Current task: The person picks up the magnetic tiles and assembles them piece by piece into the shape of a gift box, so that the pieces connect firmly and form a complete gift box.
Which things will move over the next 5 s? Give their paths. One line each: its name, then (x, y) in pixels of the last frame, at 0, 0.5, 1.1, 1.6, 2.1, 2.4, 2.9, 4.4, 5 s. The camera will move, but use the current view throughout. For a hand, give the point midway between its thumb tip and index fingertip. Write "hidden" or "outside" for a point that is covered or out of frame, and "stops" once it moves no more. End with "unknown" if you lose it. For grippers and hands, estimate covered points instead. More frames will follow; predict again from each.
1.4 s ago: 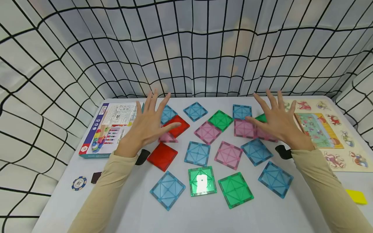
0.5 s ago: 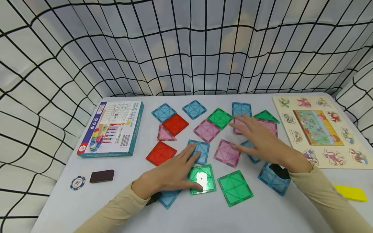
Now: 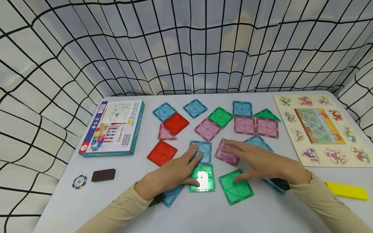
green square magnetic tile: (202, 177) (199, 172) (199, 171) (199, 171) (199, 171) (198, 171) hidden (199, 171) (199, 170)
pink square magnetic tile: (228, 152) (228, 152) (228, 147) (228, 143) (228, 151) (225, 148) stops
green square magnetic tile: (236, 187) (236, 187) (236, 187) (236, 187) (236, 187) (236, 187) (236, 187) (231, 175) (224, 171)
left hand: (194, 168) (191, 162) (194, 179) (193, 178) (191, 171) (189, 171) unknown
right hand: (219, 163) (220, 173) (199, 154) (203, 157) (221, 170) (217, 169) (219, 165) (224, 186) (213, 176)

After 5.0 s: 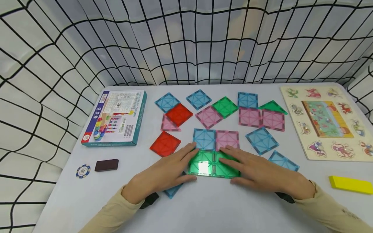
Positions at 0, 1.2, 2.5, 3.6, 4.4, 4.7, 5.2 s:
blue square magnetic tile: (172, 191) (173, 181) (183, 169) stops
red square magnetic tile: (165, 144) (165, 144) (169, 141) (180, 144) stops
left hand: (189, 164) (169, 181) (163, 152) (170, 135) (170, 129) (178, 135) unknown

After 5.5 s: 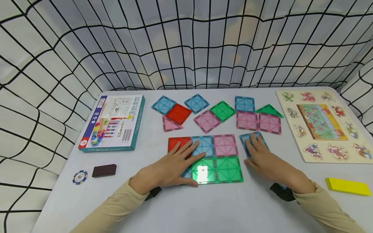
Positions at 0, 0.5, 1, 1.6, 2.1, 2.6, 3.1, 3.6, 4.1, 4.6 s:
blue square magnetic tile: (280, 166) (280, 166) (280, 172) (268, 170) (254, 168) stops
pink square magnetic tile: (207, 121) (207, 121) (207, 121) (207, 121) (207, 121) (207, 121) (208, 121) (200, 125) (200, 125) (198, 128)
right hand: (236, 150) (241, 153) (274, 173) (257, 173) (239, 170) (215, 128) (214, 123) stops

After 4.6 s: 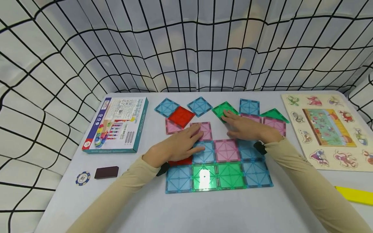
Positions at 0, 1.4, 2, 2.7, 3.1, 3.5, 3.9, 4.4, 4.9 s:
green square magnetic tile: (225, 112) (222, 130) stops
blue square magnetic tile: (249, 107) (249, 107) (249, 107) (249, 107) (249, 107) (250, 107) (251, 105) (250, 111) (243, 121)
right hand: (217, 125) (211, 138) (240, 136) (241, 126) (238, 126) (237, 124) (245, 117) (250, 112) (252, 109)

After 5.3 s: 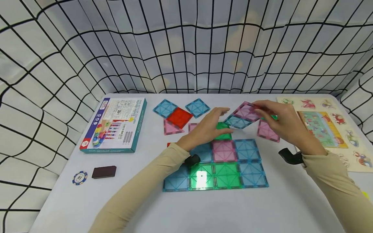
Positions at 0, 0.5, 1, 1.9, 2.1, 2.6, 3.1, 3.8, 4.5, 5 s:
blue square magnetic tile: (202, 153) (202, 153) (202, 153) (202, 153) (202, 153) (202, 153) (202, 153) (202, 146) stops
green square magnetic tile: (202, 176) (202, 176) (202, 176) (202, 176) (202, 176) (202, 176) (202, 176) (201, 169) stops
blue square magnetic tile: (176, 178) (176, 178) (176, 178) (176, 178) (176, 178) (176, 178) (176, 178) (176, 167) stops
red square magnetic tile: (170, 144) (170, 144) (170, 144) (170, 144) (170, 144) (170, 144) (170, 144) (179, 145) stops
blue square magnetic tile: (253, 174) (253, 174) (253, 174) (253, 174) (253, 174) (253, 174) (253, 174) (251, 167) (251, 170) (251, 170)
pink square magnetic tile: (194, 127) (194, 127) (194, 127) (194, 127) (194, 127) (194, 127) (194, 127) (202, 126) stops
pink square magnetic tile: (248, 112) (246, 118) (235, 175) (236, 199) (235, 200) (234, 204) (234, 204) (230, 199) stops
blue square magnetic tile: (238, 120) (232, 128) (193, 133) (199, 200) (200, 204) (206, 205) (205, 205) (202, 197) stops
left hand: (224, 121) (217, 128) (181, 134) (193, 191) (194, 196) (201, 203) (198, 201) (193, 185) (161, 148) (155, 142)
right hand: (247, 110) (246, 117) (226, 166) (221, 189) (219, 198) (218, 206) (215, 199) (221, 176) (232, 162) (229, 163)

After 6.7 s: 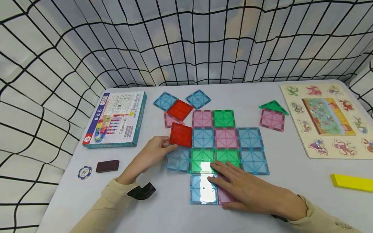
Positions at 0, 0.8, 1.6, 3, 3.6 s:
left hand: (170, 145) (162, 141) (165, 145) (163, 142) (160, 138)

